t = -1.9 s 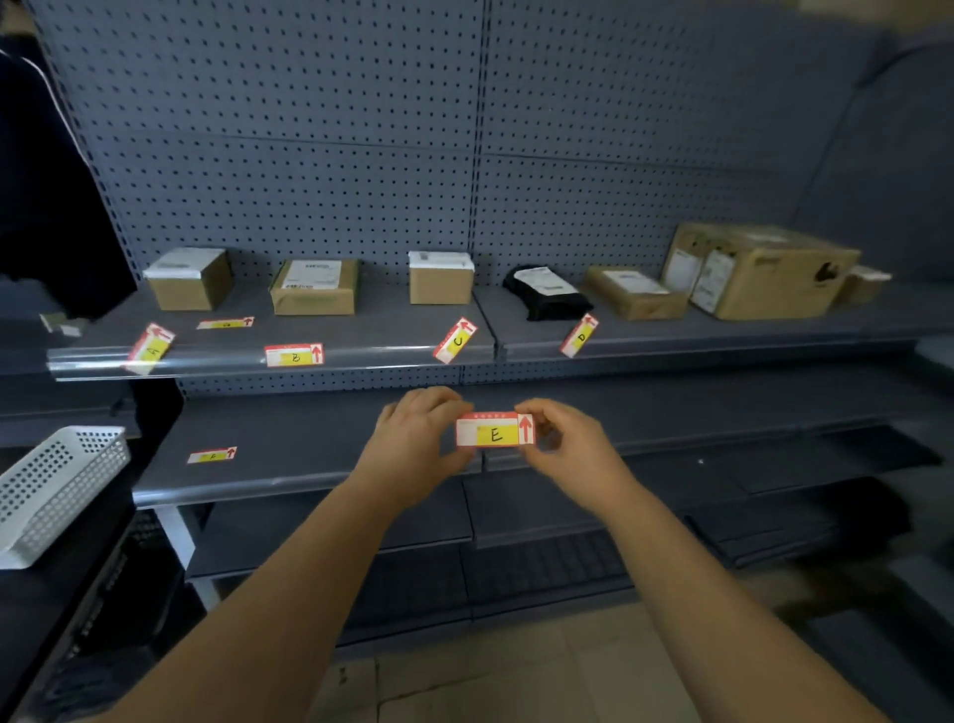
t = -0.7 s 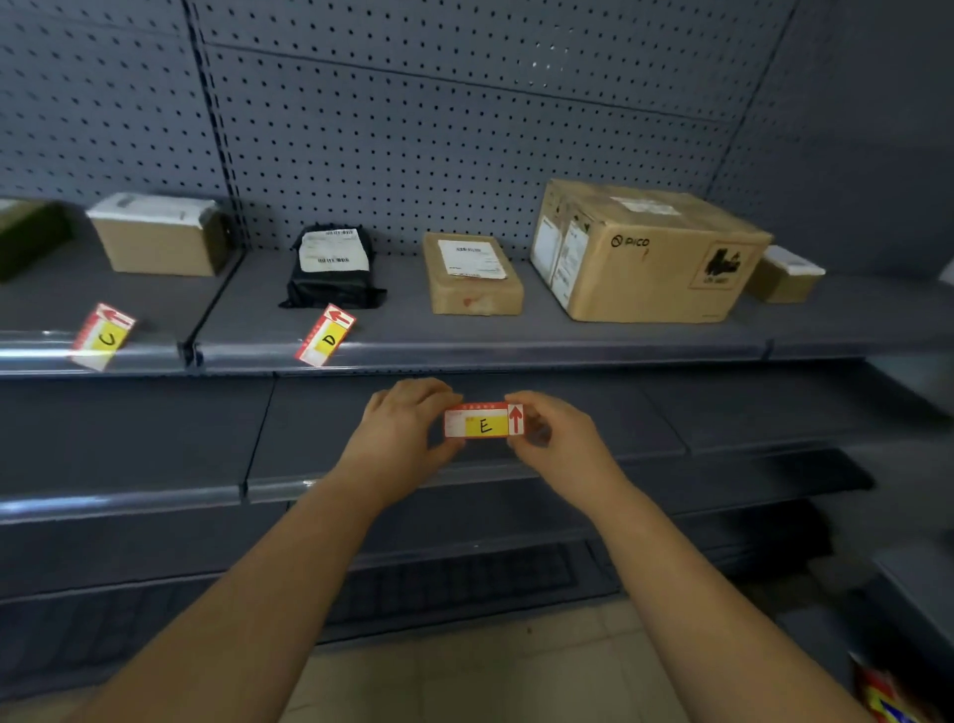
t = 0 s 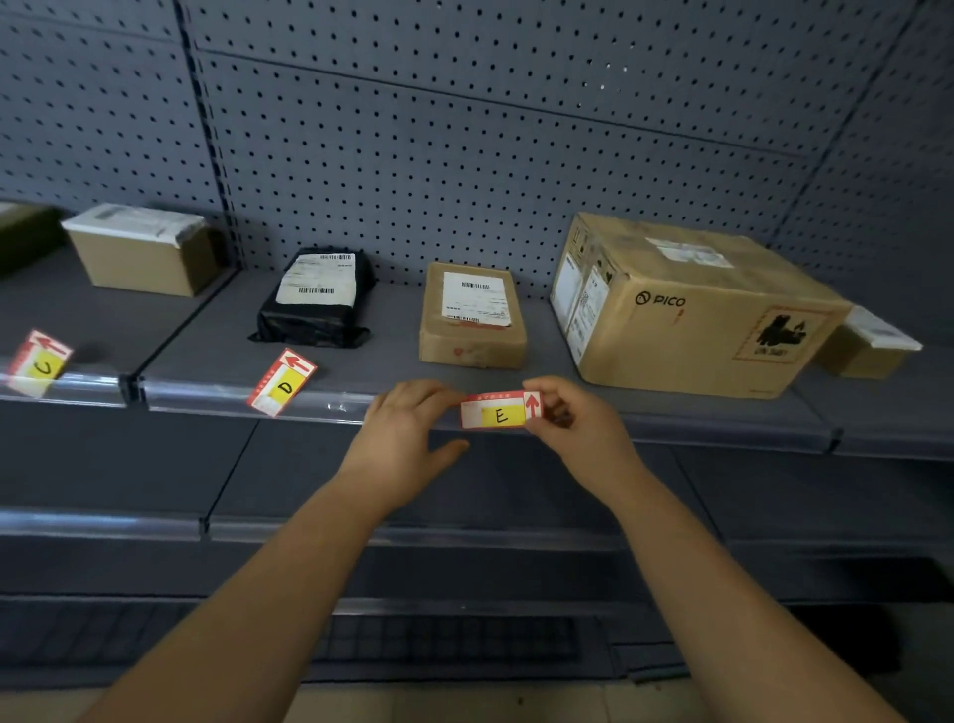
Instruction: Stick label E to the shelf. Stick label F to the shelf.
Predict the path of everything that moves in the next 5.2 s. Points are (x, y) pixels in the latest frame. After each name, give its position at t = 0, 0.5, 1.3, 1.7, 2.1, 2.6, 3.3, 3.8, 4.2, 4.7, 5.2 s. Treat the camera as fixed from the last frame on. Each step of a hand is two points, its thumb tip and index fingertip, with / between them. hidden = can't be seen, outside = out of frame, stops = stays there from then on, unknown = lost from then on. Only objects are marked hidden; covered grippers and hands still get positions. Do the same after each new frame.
red and yellow label E: (501, 410) (514, 379) (518, 392) (526, 389) (525, 387) (519, 389) (489, 404) stops
left hand: (460, 443)/(459, 397) (477, 441)/(465, 408) (481, 446)/(464, 412) (480, 434)/(465, 410) (480, 437)/(466, 413) (493, 433)/(467, 416) (485, 439)/(465, 413) (478, 455)/(467, 418) (441, 531)/(431, 475) outside outside
right hand: (528, 420)/(519, 387) (550, 382)/(539, 352) (554, 396)/(543, 367) (562, 393)/(551, 363) (562, 390)/(550, 361) (553, 388)/(539, 360) (520, 396)/(496, 379) (539, 443)/(531, 400) (498, 542)/(505, 486) outside/(303, 720) outside

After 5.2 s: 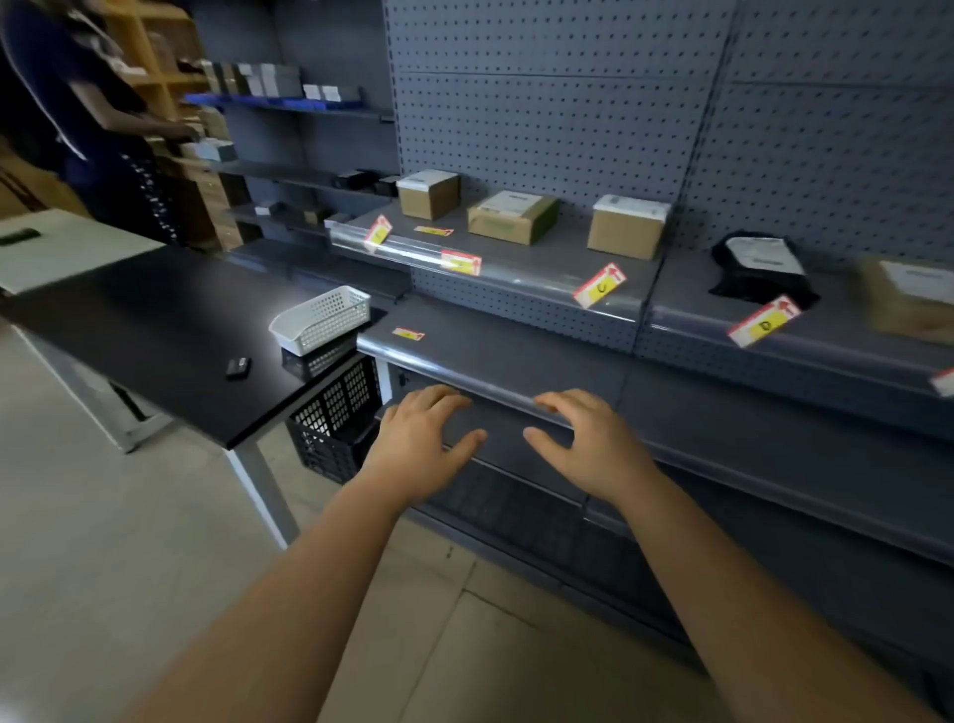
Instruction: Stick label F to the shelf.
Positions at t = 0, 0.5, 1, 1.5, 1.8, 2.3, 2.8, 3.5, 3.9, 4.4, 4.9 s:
red and yellow label F: (408, 334) (408, 334) (408, 334) (408, 334) (408, 334) (408, 334) (410, 339) (407, 339) (404, 320) (405, 323) (460, 300)
left hand: (481, 431)/(466, 403) (371, 368)/(370, 350) (384, 337)/(381, 330) (381, 332)/(382, 323) (383, 326)/(387, 321) (383, 325)/(388, 318) (382, 325)/(387, 320) (380, 325)/(385, 318) (387, 321)/(397, 302) (388, 325)/(398, 309) (435, 304)/(448, 278)
right hand: (527, 428)/(533, 401) (411, 369)/(424, 349) (406, 339)/(416, 331) (398, 331)/(409, 329) (402, 334)/(416, 333) (407, 333)/(420, 332) (414, 337)/(425, 331) (417, 338)/(416, 335) (417, 318)/(411, 311) (407, 324)/(414, 311) (460, 316)/(468, 283)

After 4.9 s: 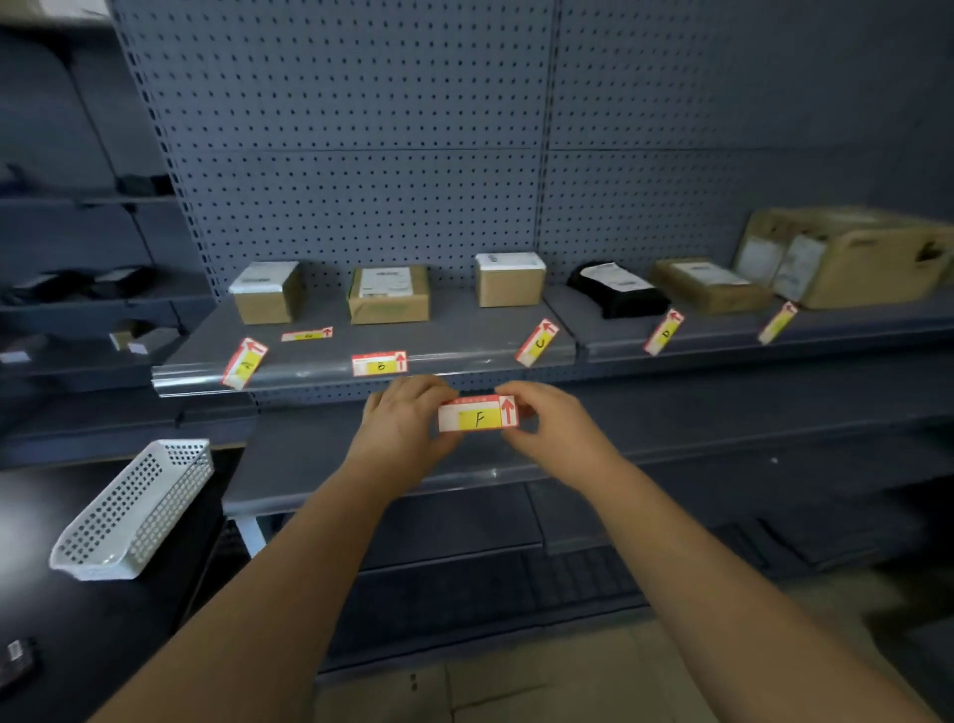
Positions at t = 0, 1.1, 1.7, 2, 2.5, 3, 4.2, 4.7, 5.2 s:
red and yellow label F: (479, 413) (863, 374) outside outside outside outside (941, 291) (924, 287) (934, 294)
left hand: (458, 430)/(455, 394) (836, 377)/(846, 349) outside outside outside outside/(940, 296) (919, 337)/(903, 317) (902, 331)/(886, 315) (903, 331)/(885, 320)
right hand: (503, 432)/(493, 392) (884, 396)/(887, 369) outside outside outside outside outside/(949, 278) (937, 290)/(933, 273) (947, 298)/(942, 281)

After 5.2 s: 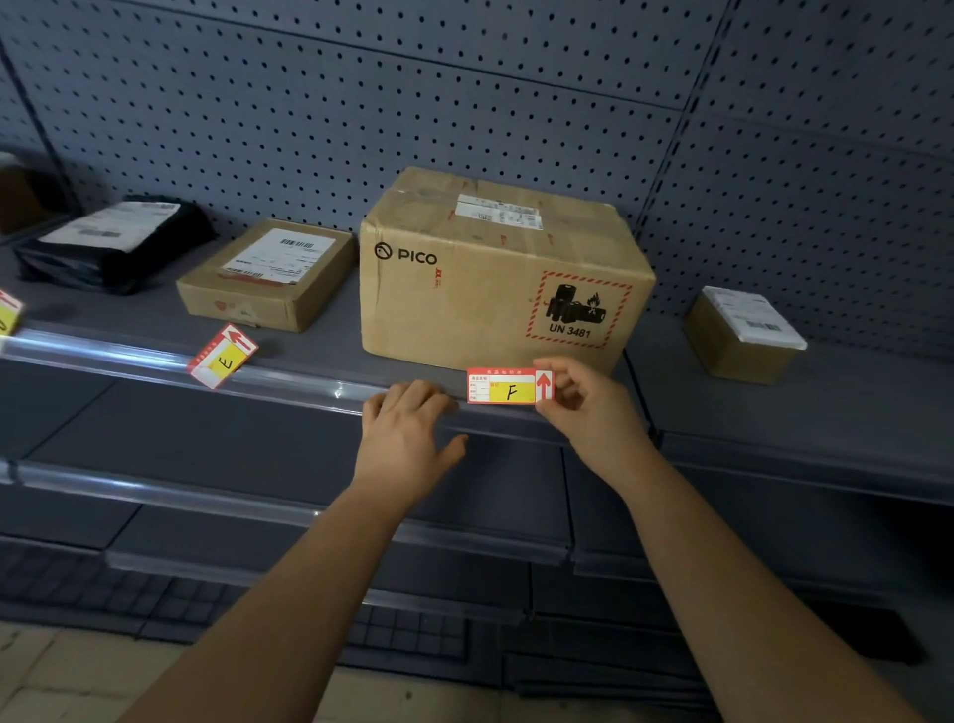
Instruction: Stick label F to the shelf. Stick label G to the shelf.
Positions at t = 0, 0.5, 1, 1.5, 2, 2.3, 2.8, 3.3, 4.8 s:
red and yellow label F: (510, 386) (525, 380) (532, 373) (514, 394) (489, 403) (484, 404) (484, 404) (484, 404) hidden
left hand: (462, 436)/(451, 406) (471, 445)/(453, 413) (470, 431)/(453, 406) (472, 445)/(451, 417) (471, 445)/(455, 408) (456, 457)/(448, 421) (402, 534)/(397, 480) outside/(90, 709) outside
right hand: (537, 400)/(527, 365) (552, 396)/(545, 360) (558, 390)/(550, 355) (547, 395)/(526, 366) (520, 399)/(492, 369) (529, 431)/(525, 380) (464, 531)/(476, 478) outside/(257, 676) outside

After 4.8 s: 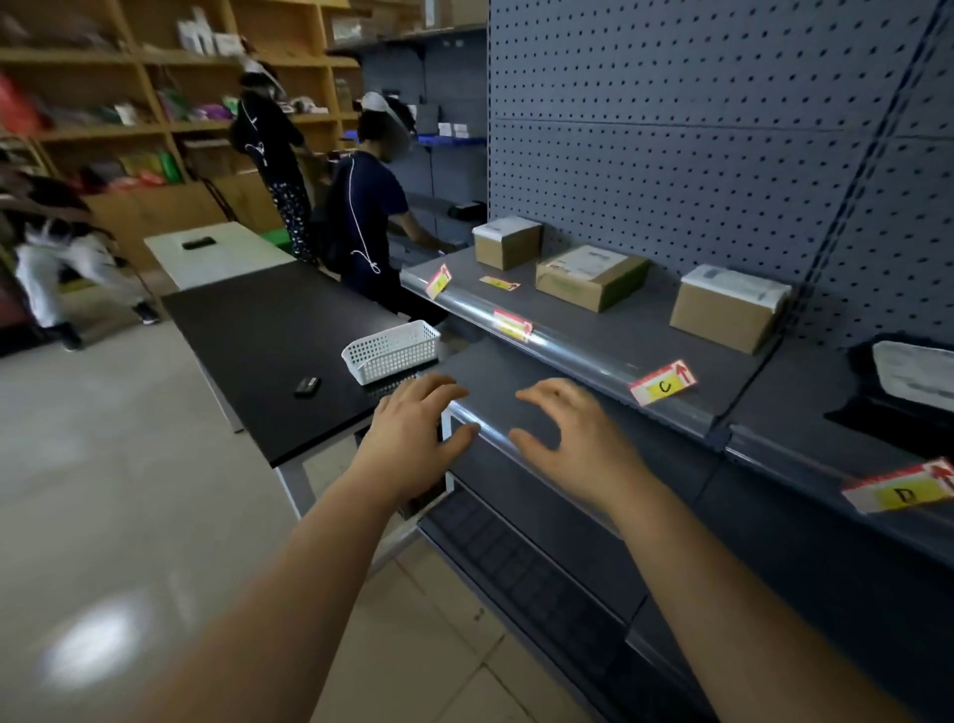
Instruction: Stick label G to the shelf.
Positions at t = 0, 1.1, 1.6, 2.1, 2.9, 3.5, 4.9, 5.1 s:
red and yellow label G: (499, 283) (499, 283) (499, 283) (499, 283) (499, 283) (496, 282) (492, 263) (478, 265)
left hand: (473, 425)/(464, 393) (397, 301)/(411, 287) (448, 262)/(459, 252) (472, 255)/(480, 244) (483, 271)/(496, 261) (485, 281)/(491, 271) (469, 247)/(475, 238) (452, 250)/(457, 240)
right hand: (517, 428)/(518, 391) (421, 316)/(440, 297) (466, 267)/(482, 251) (484, 263)/(501, 251) (496, 265)/(513, 255) (495, 266)/(511, 258) (487, 271)/(501, 242) (477, 275)/(485, 252)

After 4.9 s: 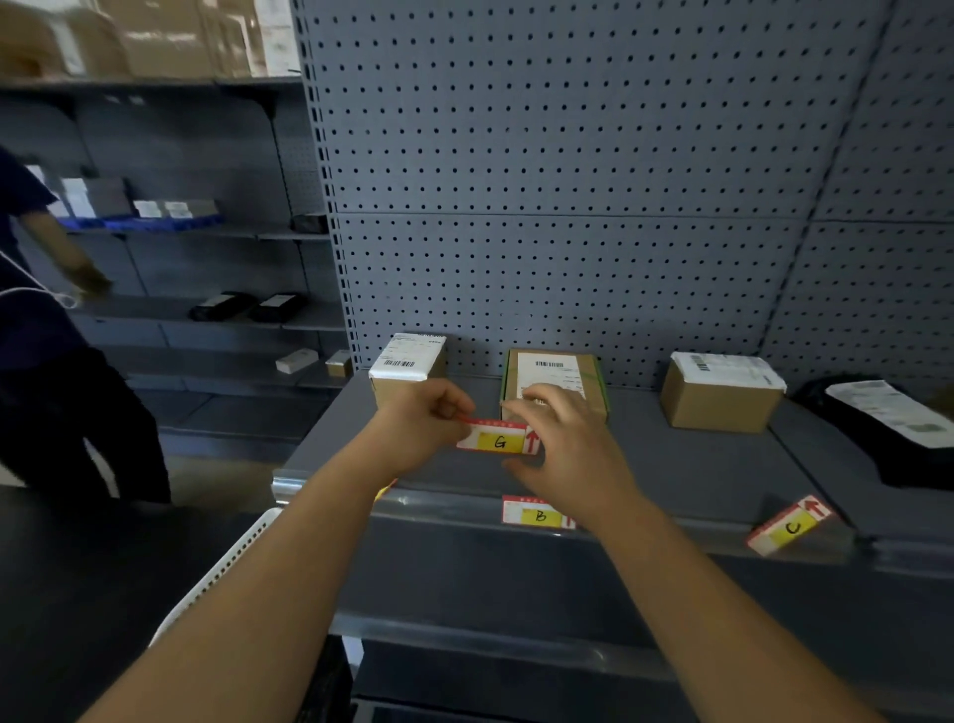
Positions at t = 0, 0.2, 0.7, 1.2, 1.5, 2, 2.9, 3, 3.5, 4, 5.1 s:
red and yellow label G: (498, 438) (513, 463) (583, 660) outside outside outside outside outside outside outside outside
left hand: (463, 431)/(469, 414) (477, 460)/(479, 440) outside/(554, 640) outside outside outside outside outside outside outside outside
right hand: (510, 459)/(509, 407) (534, 485)/(522, 440) outside/(589, 634) outside outside outside outside outside outside outside outside

